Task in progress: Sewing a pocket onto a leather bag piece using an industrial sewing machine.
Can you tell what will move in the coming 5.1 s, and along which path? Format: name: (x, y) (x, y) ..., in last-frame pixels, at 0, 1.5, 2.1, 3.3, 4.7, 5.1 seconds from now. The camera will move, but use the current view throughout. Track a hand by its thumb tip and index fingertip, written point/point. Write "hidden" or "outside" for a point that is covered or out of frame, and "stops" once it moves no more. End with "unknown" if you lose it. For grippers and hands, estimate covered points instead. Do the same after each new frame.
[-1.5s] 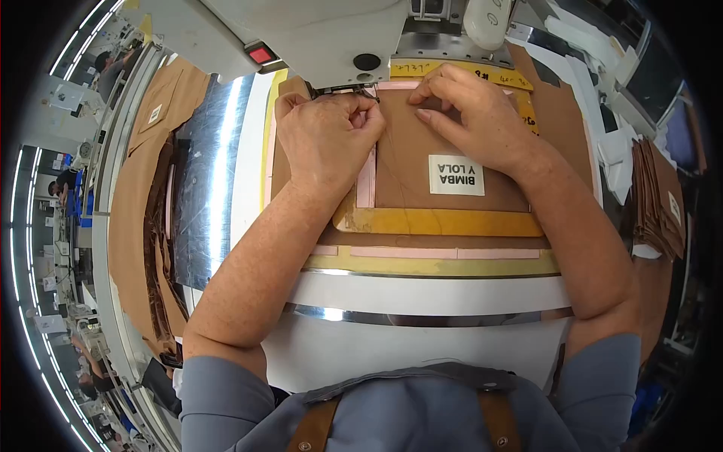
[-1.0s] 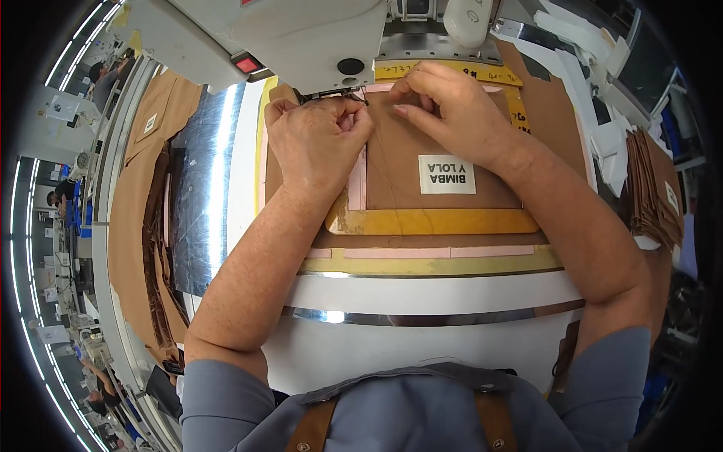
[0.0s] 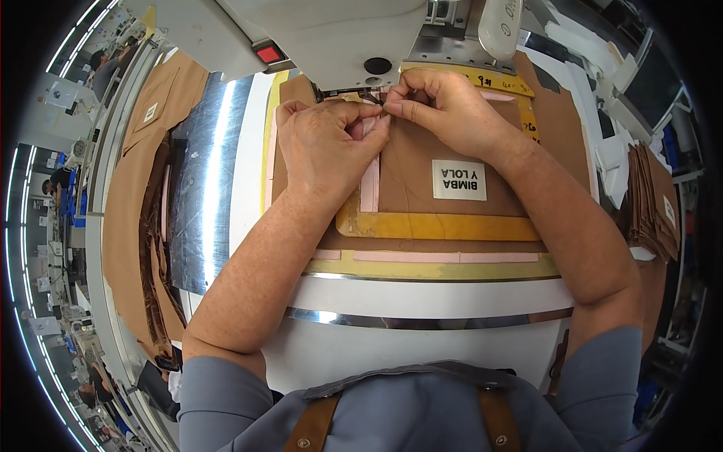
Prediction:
thin brown sewing thread: (390, 147) (396, 173) (395, 177) (395, 176) (418, 168) (388, 171)
left hand: (381, 123)/(374, 121) (369, 116)/(364, 120) (368, 112)/(361, 115) (367, 111)/(360, 114) (476, 438)/(496, 414) (386, 138)/(381, 130)
right hand: (389, 109)/(390, 107) (396, 91)/(395, 93) (394, 90)/(394, 92) (391, 96)/(389, 93) stops

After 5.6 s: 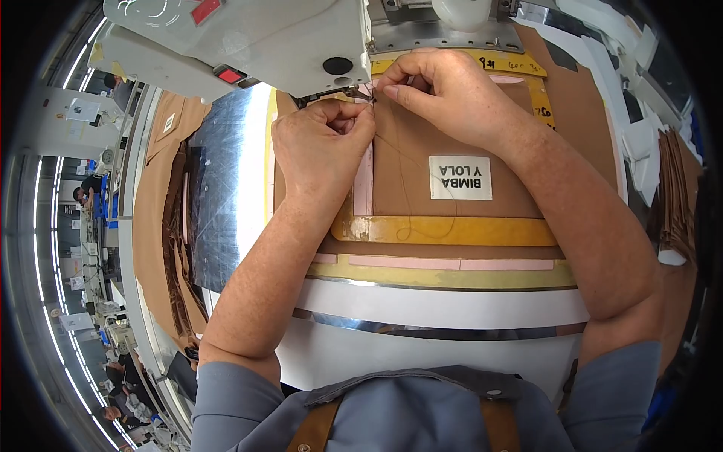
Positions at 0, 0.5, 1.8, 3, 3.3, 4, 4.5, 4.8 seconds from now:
right hand: (390, 89)/(388, 86) (392, 90)/(387, 82) (391, 92)/(388, 87) (391, 92)/(389, 88) (391, 91)/(389, 87) (380, 96)/(372, 86) (380, 94)/(378, 83) (386, 85)/(387, 75)

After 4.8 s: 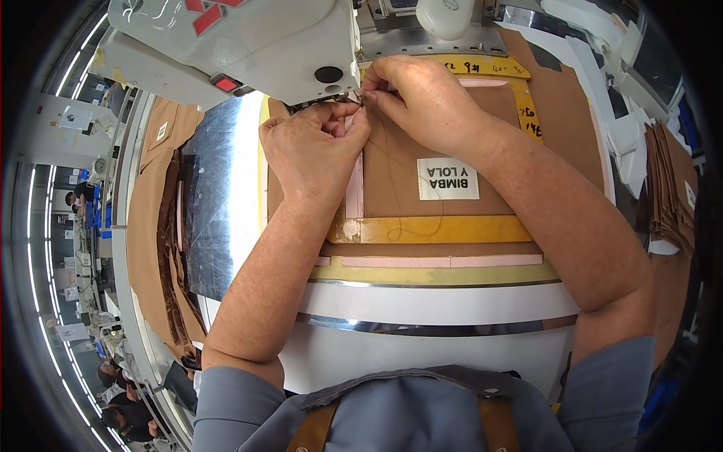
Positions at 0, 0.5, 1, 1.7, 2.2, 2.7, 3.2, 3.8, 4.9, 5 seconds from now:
thin brown sewing thread: (391, 173) (395, 87) (448, 89) (406, 145) (394, 127) (378, 94) (377, 91) (377, 90) (376, 111) (375, 111)
left hand: (359, 116)/(352, 117) (347, 124)/(338, 122) (360, 126)/(352, 127) (409, 155)/(402, 141) (384, 138)/(377, 136) (359, 130)/(347, 127) (383, 146)/(370, 122) (382, 149)/(371, 132) (370, 126)/(363, 118) (369, 125)/(366, 123)
right hand: (374, 92)/(374, 83) (458, 9)/(444, 11) (607, 30)/(600, 31) (410, 139)/(408, 119) (400, 128)/(400, 125) (381, 78)/(394, 87) (370, 82)/(391, 99) (368, 84)/(390, 99) (377, 114)/(383, 120) (378, 115)/(383, 117)

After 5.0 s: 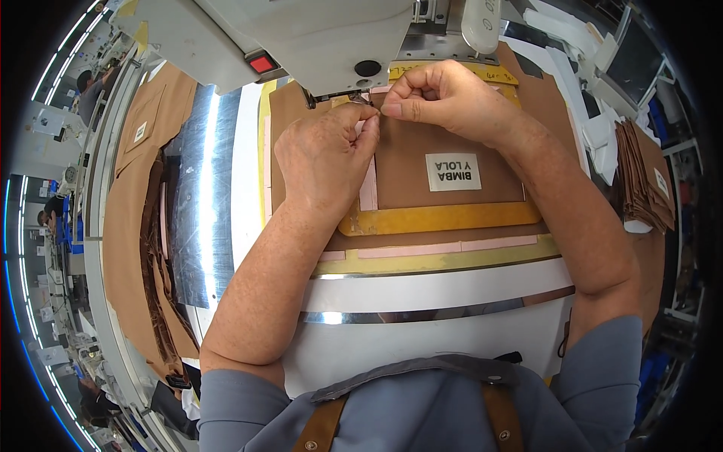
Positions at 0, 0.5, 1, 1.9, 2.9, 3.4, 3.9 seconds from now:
thin brown sewing thread: (381, 110) (379, 101) (375, 99) (375, 99) (405, 104) (413, 100) (408, 99)
left hand: (375, 122)/(370, 121) (369, 129)/(363, 122) (384, 139)/(375, 121) unknown
right hand: (386, 112)/(386, 116) (381, 95)/(391, 101) (376, 94)/(383, 98) (379, 99)/(391, 98) (593, 67)/(606, 62) (599, 89)/(628, 95) (595, 85)/(622, 95)

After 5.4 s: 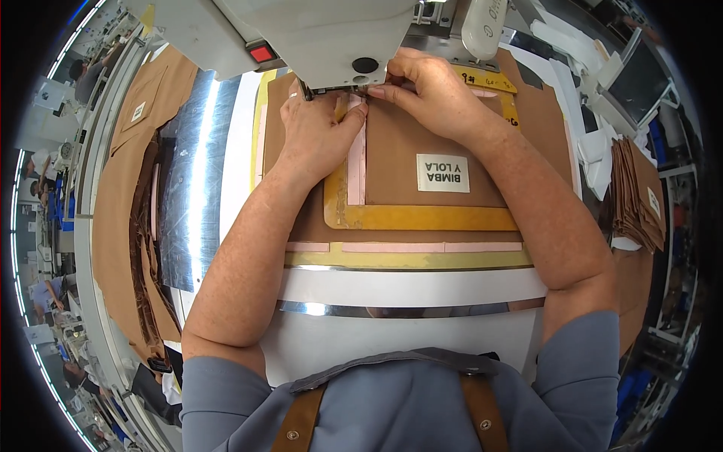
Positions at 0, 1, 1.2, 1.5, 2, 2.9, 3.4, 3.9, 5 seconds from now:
thin brown sewing thread: (366, 95) (378, 56) (393, 34) (395, 34) (373, 93) hidden hidden hidden hidden
left hand: (364, 109)/(344, 91) (303, 95)/(307, 88) (213, 93)/(221, 91) (188, 142)/(188, 134) (188, 145)/(189, 123) (368, 253)/(362, 194) (361, 254)/(346, 199) (363, 310)/(365, 282) (374, 305)/(377, 297)
right hand: (377, 92)/(378, 84) (407, 50)/(398, 40) (417, 38)/(409, 34) (417, 35)/(408, 30) (396, 91)/(385, 87) (639, 105)/(642, 95) (627, 115)/(649, 115) (627, 104)/(650, 103) (640, 109)/(657, 101)

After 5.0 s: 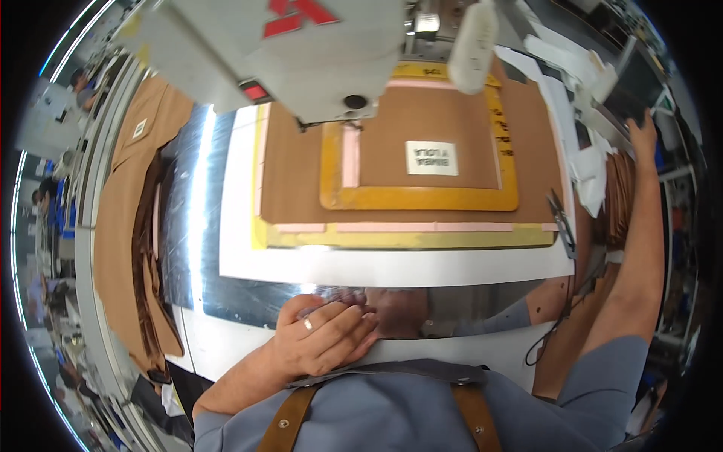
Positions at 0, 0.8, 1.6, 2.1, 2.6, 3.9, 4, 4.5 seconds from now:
left hand: (367, 327)/(370, 320) (366, 328)/(369, 323) (396, 235)/(377, 167) (402, 201)/(361, 136) (409, 197)/(362, 135) (415, 191)/(370, 135) stops
right hand: (630, 116)/(647, 106) (635, 116)/(647, 111) (374, 112)/(365, 94) (370, 110)/(365, 76) (368, 113)/(366, 72) stops

